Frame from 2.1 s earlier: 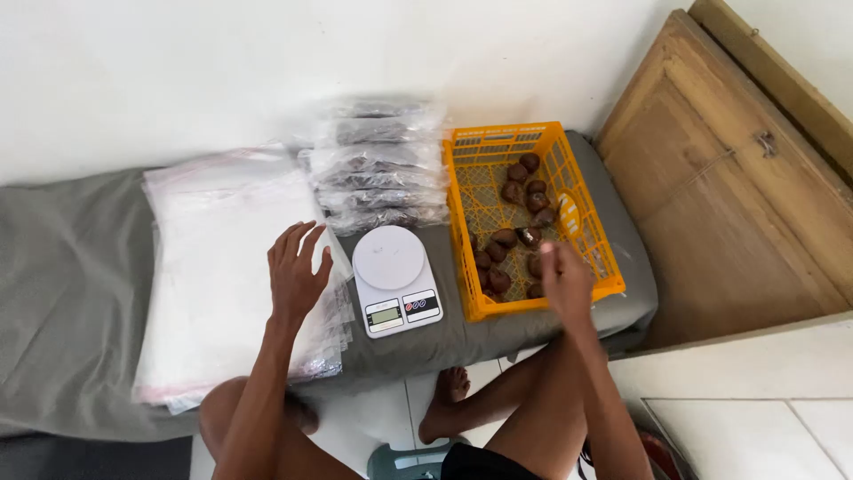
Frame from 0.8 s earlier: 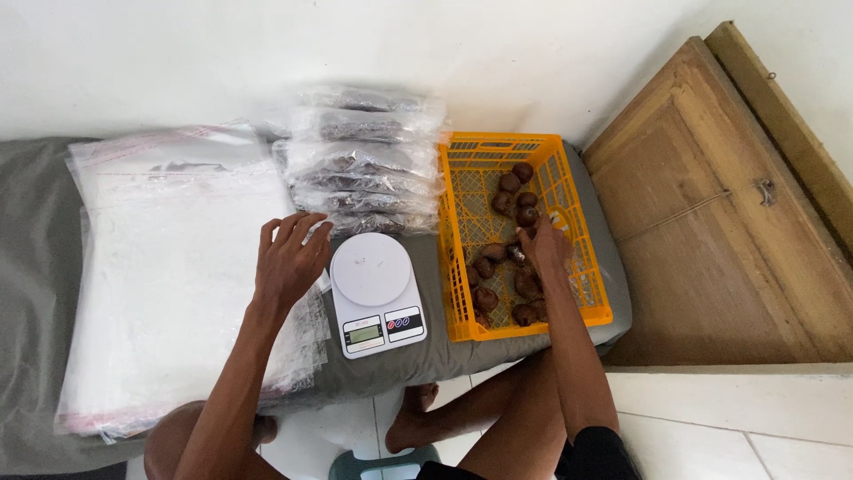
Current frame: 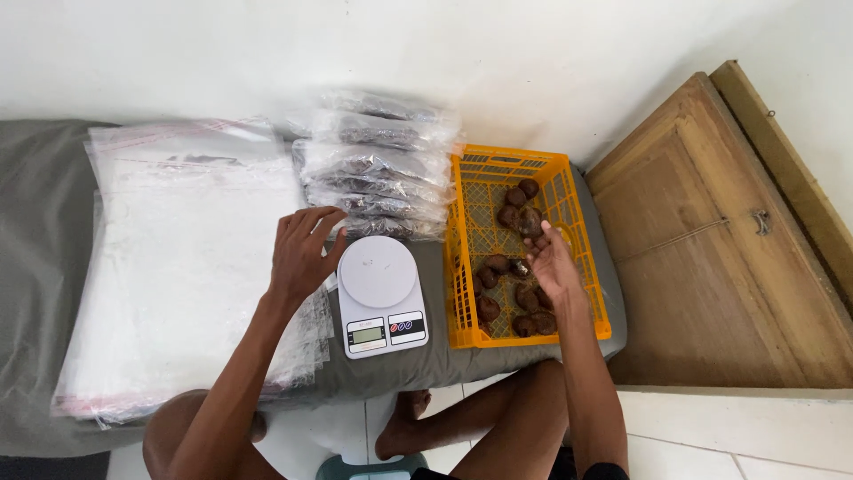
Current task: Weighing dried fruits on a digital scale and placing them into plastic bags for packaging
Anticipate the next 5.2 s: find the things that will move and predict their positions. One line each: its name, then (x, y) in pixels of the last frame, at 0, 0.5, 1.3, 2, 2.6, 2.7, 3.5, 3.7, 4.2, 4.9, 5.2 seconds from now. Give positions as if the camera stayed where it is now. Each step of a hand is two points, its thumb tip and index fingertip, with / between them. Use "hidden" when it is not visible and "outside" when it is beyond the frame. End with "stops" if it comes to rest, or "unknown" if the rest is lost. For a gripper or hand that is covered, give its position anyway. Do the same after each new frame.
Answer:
elongated dark brown fruit: (529, 223) (455, 237) (391, 241) (356, 235) (363, 243) (364, 245) (369, 250) stops
round brown fruit: (532, 216) (532, 216) (532, 216) (532, 216) (532, 216) (532, 216) (532, 216) (532, 216) (527, 211) (525, 208) (491, 230)
left hand: (342, 229)/(347, 215) (394, 276)/(381, 235) (384, 262)/(381, 238) (363, 248)/(351, 219) (372, 253)/(360, 231) (373, 255)/(364, 233) (373, 260)/(368, 231) (376, 260)/(368, 233) (386, 255)/(365, 225) (373, 238)/(353, 211) (365, 235)/(350, 211)
right hand: (546, 224)/(542, 232) (473, 244)/(447, 242) (400, 260)/(401, 257) (421, 294)/(423, 282) (423, 294)/(425, 284) (432, 291)/(434, 280) (554, 232)/(561, 221) (539, 228)/(549, 217) (539, 215)/(537, 221) (538, 198)/(528, 208) (500, 216)/(479, 230)

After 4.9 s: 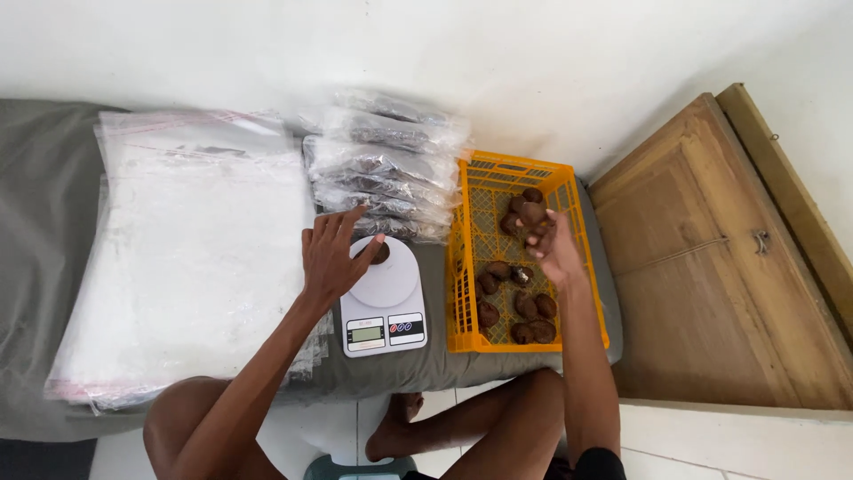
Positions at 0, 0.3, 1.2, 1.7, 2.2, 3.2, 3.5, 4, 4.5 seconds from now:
round brown fruit: (532, 215) (497, 235) (404, 266) stops
teardrop-shaped brown fruit: (534, 242) (534, 242) (534, 242) (534, 242) (534, 242) (532, 234) (498, 239) (428, 245) (395, 248)
left hand: (382, 236)/(363, 208) (374, 232)/(360, 207) (360, 222)/(355, 202) (360, 223)/(357, 202) (362, 224)/(359, 204) (364, 226)/(362, 205) (394, 253)/(389, 225) (383, 244)/(388, 223) (388, 255)/(389, 234)
right hand: (545, 206)/(536, 215) (508, 221)/(485, 235) (405, 281)/(397, 251) (429, 260)/(434, 239) (554, 248)/(540, 221) (526, 247)/(536, 222) (493, 252)/(508, 226) (441, 234)/(421, 244) (401, 249)/(400, 245)

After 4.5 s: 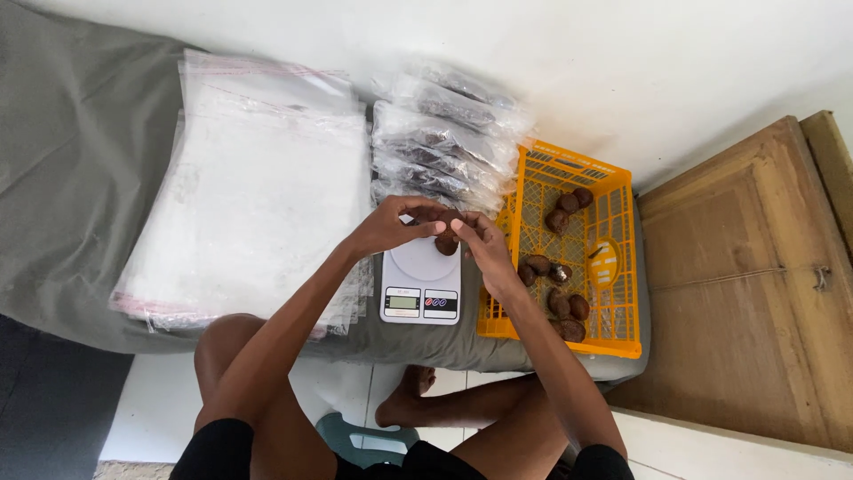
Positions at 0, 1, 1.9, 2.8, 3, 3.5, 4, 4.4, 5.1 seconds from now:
teardrop-shaped brown fruit: (448, 221) (423, 240) (427, 252) stops
clear plastic bag: (259, 204) (259, 204) (259, 204) (259, 204) (259, 204) (288, 247) (283, 282) (287, 306) (328, 366)
left hand: (445, 225)/(447, 206) (424, 253)/(431, 230) (427, 256)/(428, 233) (337, 240)/(299, 206) (317, 237)/(300, 210) (295, 275)/(288, 237) (311, 346)/(324, 334) (310, 366)/(316, 350) (292, 288)/(287, 266)
right hand: (456, 222)/(453, 219) (478, 220)/(476, 209) (471, 223)/(475, 212) (475, 230)/(477, 218) (472, 235)/(473, 225) (426, 266)/(436, 244) (391, 241)/(395, 230) (381, 266)/(386, 253) (340, 345)/(380, 316)

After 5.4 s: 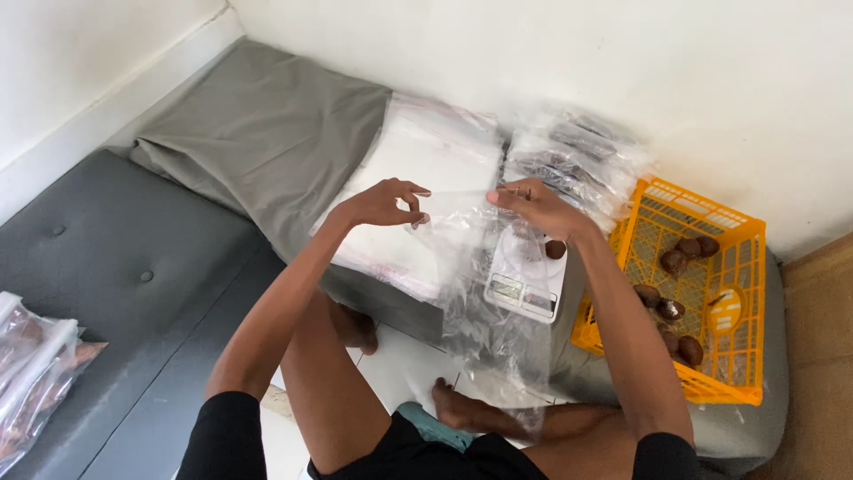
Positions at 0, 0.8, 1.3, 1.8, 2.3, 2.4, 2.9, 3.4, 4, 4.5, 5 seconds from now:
clear plastic bag: (490, 293) (441, 113) (434, 161) (435, 199) (438, 198) (439, 197) (442, 196) (442, 197) (437, 209) stops
left hand: (429, 219)/(417, 227) (354, 62)/(356, 50) (366, 210)/(370, 191) (371, 252)/(372, 236) (380, 246)/(376, 231) (391, 251)/(384, 233) (391, 238)/(390, 225) (401, 243)/(406, 237) (376, 246)/(385, 255) (374, 253)/(373, 263) (368, 246)/(366, 252)
right hand: (496, 194)/(493, 209) (554, 103)/(563, 107) (515, 225)/(516, 214) (496, 265)/(502, 262) (492, 278)/(495, 265) (493, 270)/(495, 262) (506, 270)/(506, 263) (495, 270)/(494, 262) (492, 276)/(485, 278) (500, 292)/(497, 298) (503, 291)/(499, 286)

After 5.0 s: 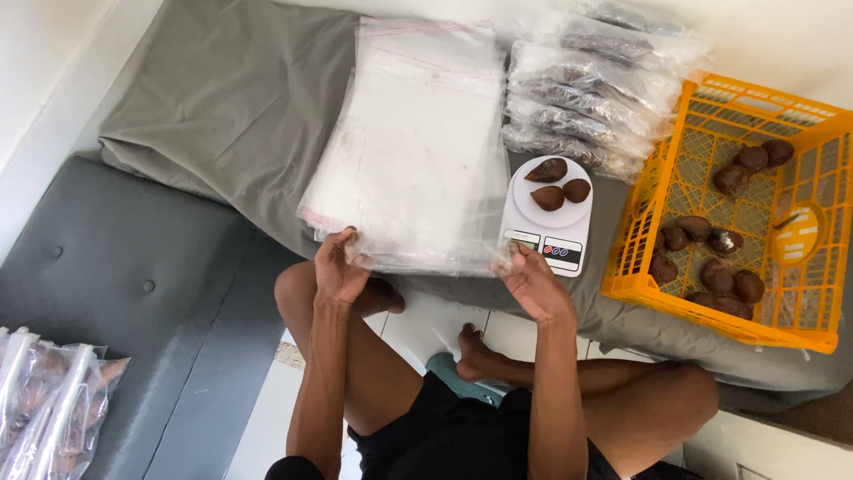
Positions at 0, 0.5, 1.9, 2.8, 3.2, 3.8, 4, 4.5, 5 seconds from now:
clear plastic bag: (432, 160) (433, 157) (431, 175) (435, 183) (431, 181) (434, 175) (433, 178) (434, 179) (436, 185)
left hand: (348, 233)/(346, 241) (388, 247)/(369, 246) (376, 237)/(382, 233) (364, 240)/(366, 244) (356, 244)/(351, 246) (378, 235)/(366, 223) (362, 237)/(356, 219) (371, 230)/(361, 224) (372, 232)/(373, 223)
right hand: (512, 257)/(507, 252) (500, 252)/(517, 264) (506, 235)/(502, 230) (516, 253)/(515, 258) (494, 261)/(497, 247) (500, 241)/(515, 236) (512, 242)/(527, 222) (526, 240)/(532, 227) (505, 242)/(508, 227)

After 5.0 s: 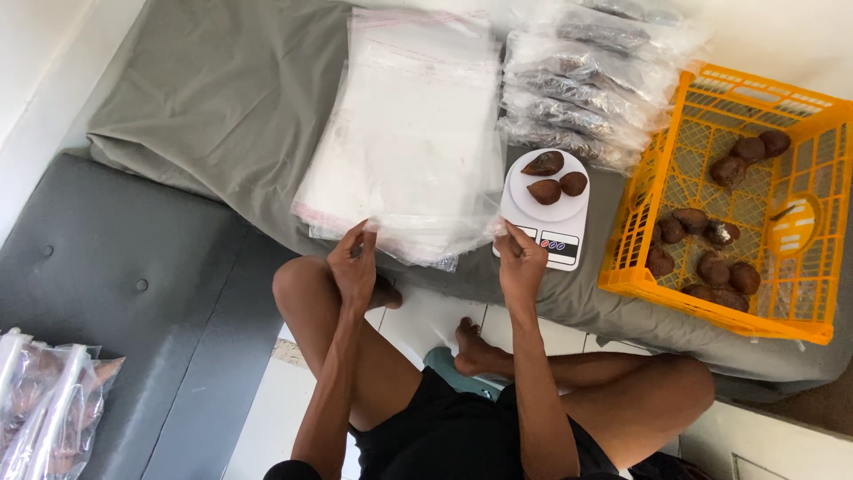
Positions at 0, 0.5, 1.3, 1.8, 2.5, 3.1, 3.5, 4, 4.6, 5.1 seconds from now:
clear plastic bag: (432, 180) (432, 209) (434, 205) (434, 195) (433, 195) (435, 209) (438, 239) (442, 242) (437, 228) (439, 230)
left hand: (368, 229)/(368, 220) (377, 239)/(382, 241) (366, 239)/(362, 246) (393, 242)/(375, 232) (371, 229)/(360, 214) (383, 235)/(388, 229) (378, 235)/(386, 231) (370, 240)/(366, 248) (386, 234)/(374, 238) (371, 227)/(365, 221)
right hand: (502, 237)/(505, 222) (504, 249)/(497, 244) (507, 258)/(508, 255) (515, 229)/(536, 220) (517, 234)/(522, 222) (501, 240)/(503, 224) (509, 253)/(501, 247) (521, 243)/(511, 244) (506, 239)/(514, 242) (516, 242)/(531, 227)

